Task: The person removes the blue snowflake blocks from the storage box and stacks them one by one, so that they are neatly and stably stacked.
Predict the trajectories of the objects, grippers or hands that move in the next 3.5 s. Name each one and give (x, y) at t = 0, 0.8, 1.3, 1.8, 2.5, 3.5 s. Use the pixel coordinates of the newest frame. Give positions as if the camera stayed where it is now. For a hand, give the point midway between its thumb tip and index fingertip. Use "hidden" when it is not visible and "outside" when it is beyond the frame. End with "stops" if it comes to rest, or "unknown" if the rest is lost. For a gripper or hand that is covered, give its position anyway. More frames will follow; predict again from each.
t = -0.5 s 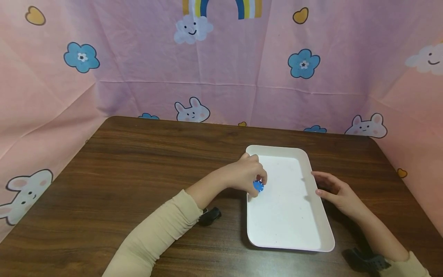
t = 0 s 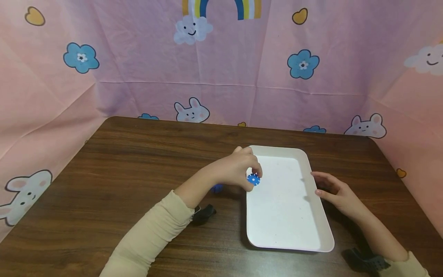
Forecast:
blue snowflake block: (253, 179) (231, 177) (221, 179) (216, 182) stops
left hand: (249, 183) (226, 179) (217, 182) (213, 185) stops

